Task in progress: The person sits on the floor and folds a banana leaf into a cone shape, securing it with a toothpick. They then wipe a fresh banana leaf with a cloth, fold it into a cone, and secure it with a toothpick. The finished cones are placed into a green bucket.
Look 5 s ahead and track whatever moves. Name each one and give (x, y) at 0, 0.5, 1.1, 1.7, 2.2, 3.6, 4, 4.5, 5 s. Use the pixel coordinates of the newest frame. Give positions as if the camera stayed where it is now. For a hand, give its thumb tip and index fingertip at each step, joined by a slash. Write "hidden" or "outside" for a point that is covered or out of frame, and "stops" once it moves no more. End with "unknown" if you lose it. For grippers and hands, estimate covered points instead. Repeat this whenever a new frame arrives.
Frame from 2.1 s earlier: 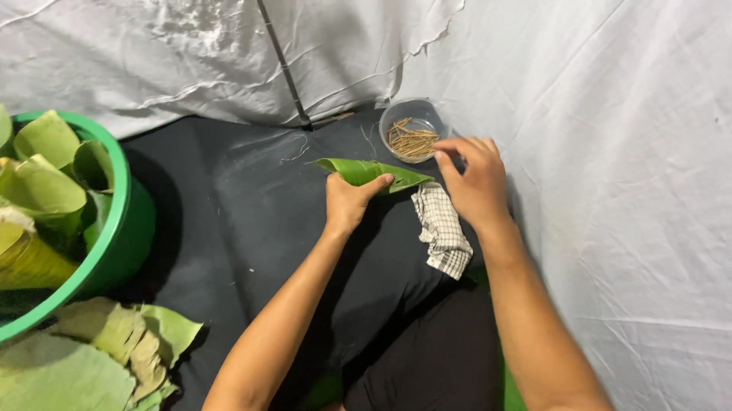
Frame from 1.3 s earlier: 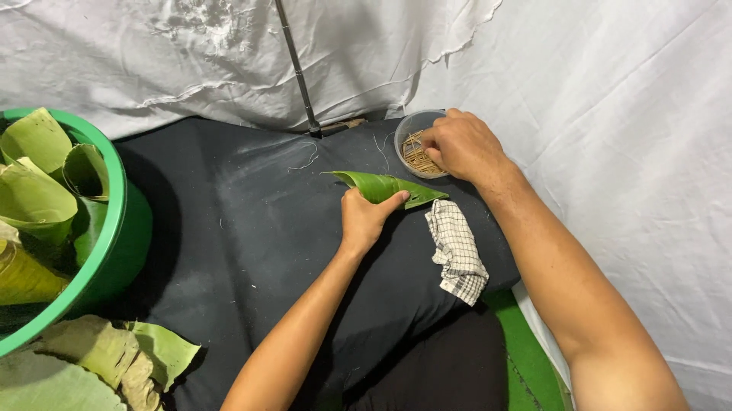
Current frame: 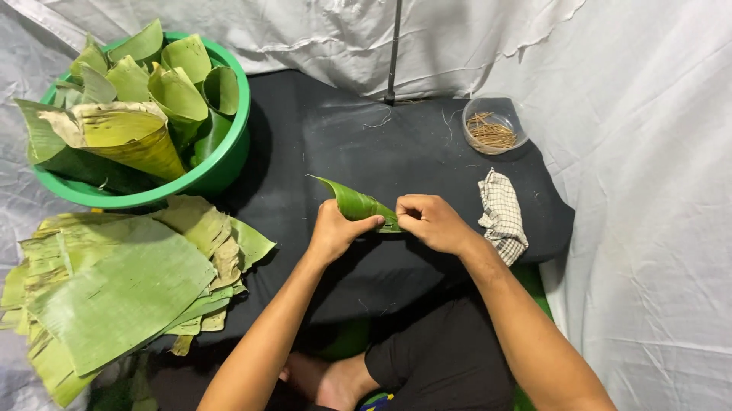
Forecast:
green banana leaf cone: (359, 207) (351, 212) (349, 208) (348, 208) (346, 208) (346, 206) (347, 208) (348, 203) (363, 178)
thin wooden toothpick: (396, 215) (386, 217) (379, 218) (382, 217) (378, 217) hidden hidden hidden hidden
left hand: (384, 225)/(372, 212) (376, 228)/(365, 216) (375, 225)/(364, 214) (374, 224)/(364, 212) (375, 225)/(364, 214) (374, 223)/(355, 209) (372, 224)/(355, 212) (367, 213)/(354, 203) (358, 197)/(318, 172)
right hand: (399, 220)/(414, 227) (387, 222)/(402, 229) (382, 219)/(386, 216) (389, 218)/(385, 214) (385, 219)/(385, 218) (384, 218)/(387, 220) (383, 219)/(385, 219) (388, 215)/(386, 200) (403, 206)/(404, 194)

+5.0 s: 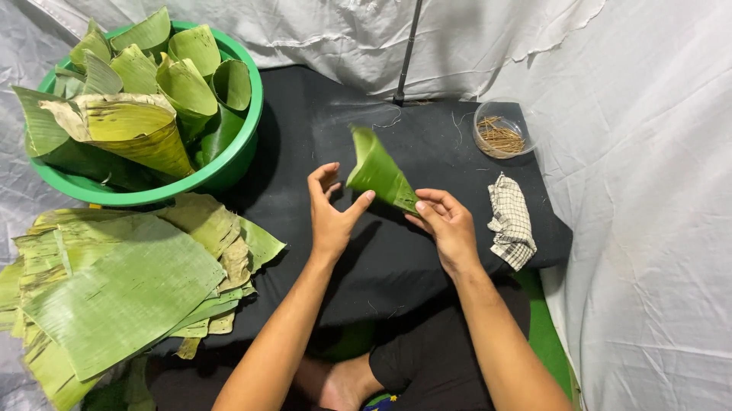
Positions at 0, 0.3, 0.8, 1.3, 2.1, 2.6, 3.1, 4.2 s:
left hand: (374, 193)/(334, 166) (384, 209)/(363, 176) (381, 212)/(373, 185) (382, 211)/(368, 185) (379, 206)/(370, 183) (378, 199)/(365, 187) (383, 208)/(366, 180) (382, 205)/(369, 182)
right hand: (418, 205)/(419, 193) (393, 214)/(397, 196) (394, 205)/(399, 190) (391, 206)/(400, 189) (388, 207)/(396, 187) (385, 215)/(393, 190) (385, 215)/(391, 191) (390, 209)/(393, 191)

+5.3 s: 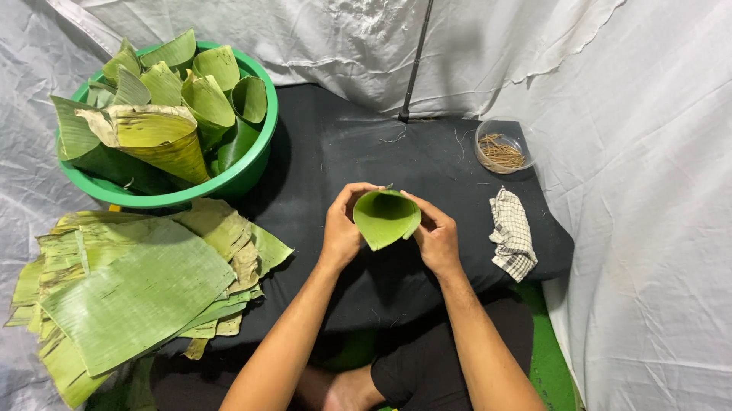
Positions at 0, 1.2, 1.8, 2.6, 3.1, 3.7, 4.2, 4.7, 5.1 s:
green banana leaf cone: (385, 217) (386, 214) (389, 215) (389, 206) (392, 200) (395, 189) (390, 201) (391, 204) (387, 192)
left hand: (390, 218)/(376, 190) (375, 204)/(379, 184) (383, 207)/(380, 193) (384, 206)/(381, 187) (389, 209)/(378, 186) (385, 210)/(382, 192) (381, 217)/(381, 190) (379, 212)/(378, 188) (376, 211)/(369, 173)
right hand: (401, 215)/(403, 194) (409, 212)/(409, 191) (408, 211)/(409, 191) (405, 216)/(408, 193) (409, 212)/(412, 192) (412, 208)/(418, 194) (409, 209)/(412, 193) stops

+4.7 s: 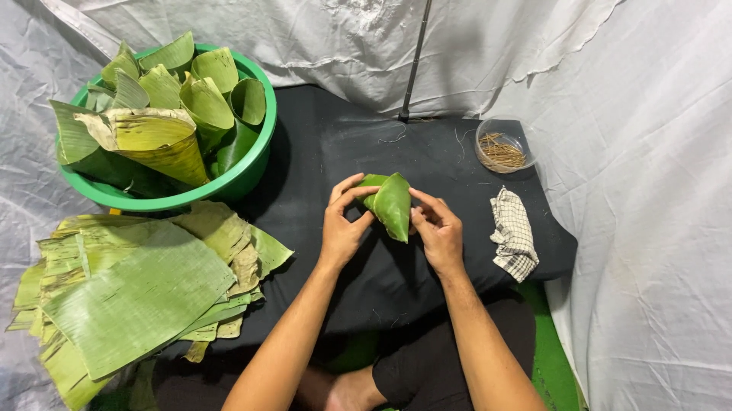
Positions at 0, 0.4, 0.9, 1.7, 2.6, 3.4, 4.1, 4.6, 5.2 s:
green banana leaf cone: (390, 203) (387, 191) (383, 196) (388, 181) stops
left hand: (378, 212)/(377, 188) (376, 211)/(368, 173) (359, 210)/(360, 190) (388, 216)/(368, 190) (395, 223)/(381, 194) stops
right hand: (410, 210)/(412, 191) (410, 212)/(410, 192) (406, 212)/(405, 194) (397, 219)/(410, 194) (400, 216)/(404, 201) (399, 220)/(401, 212) stops

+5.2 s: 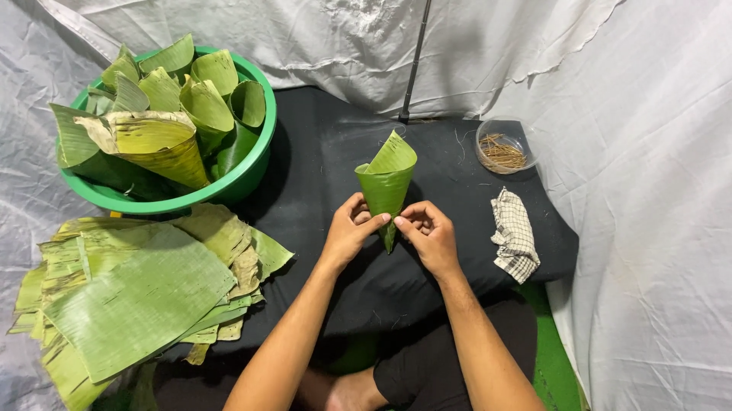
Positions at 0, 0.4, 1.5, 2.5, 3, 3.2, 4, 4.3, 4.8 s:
green banana leaf cone: (385, 185) (387, 185) (389, 188) (381, 181) (408, 192) (406, 202) (392, 229) (393, 233) (384, 227)
left hand: (390, 219)/(381, 198) (388, 215)/(382, 195) (382, 216)/(379, 196) (395, 224)/(379, 200) (390, 222)/(380, 200) (388, 219)/(381, 201) (387, 214)/(386, 194) (373, 208)/(386, 191) (382, 210)/(370, 193)
right hand: (397, 221)/(404, 216) (403, 216)/(402, 212) (397, 220)/(404, 205) (395, 221)/(401, 207) (398, 218)/(406, 205) (404, 222)/(409, 211) (406, 220)/(404, 207) (417, 212)/(401, 205) (398, 219)/(398, 203)

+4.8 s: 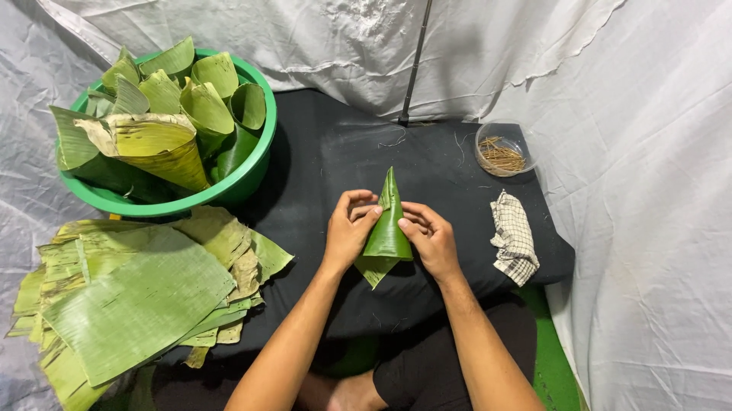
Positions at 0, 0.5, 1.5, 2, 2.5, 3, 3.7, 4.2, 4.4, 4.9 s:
green banana leaf cone: (385, 228) (392, 225) (389, 208) (390, 200) (384, 199) (386, 214) (412, 211) (384, 194) stops
left hand: (383, 211)/(372, 194) (388, 216)/(387, 218) (388, 217)/(387, 192) (387, 217)/(382, 187) (373, 200)/(373, 187) (372, 203)/(378, 194) (383, 222)/(384, 201) (398, 224)/(385, 204) (398, 223)/(387, 205) (387, 218)/(380, 197)
right hand: (400, 221)/(399, 204) (407, 215)/(406, 198) (408, 216)/(409, 199) (405, 216)/(409, 198) (405, 217)/(406, 204) (415, 216)/(412, 197) (411, 220)/(408, 212) (401, 221)/(404, 205) (402, 222)/(405, 206) (397, 218)/(401, 203)

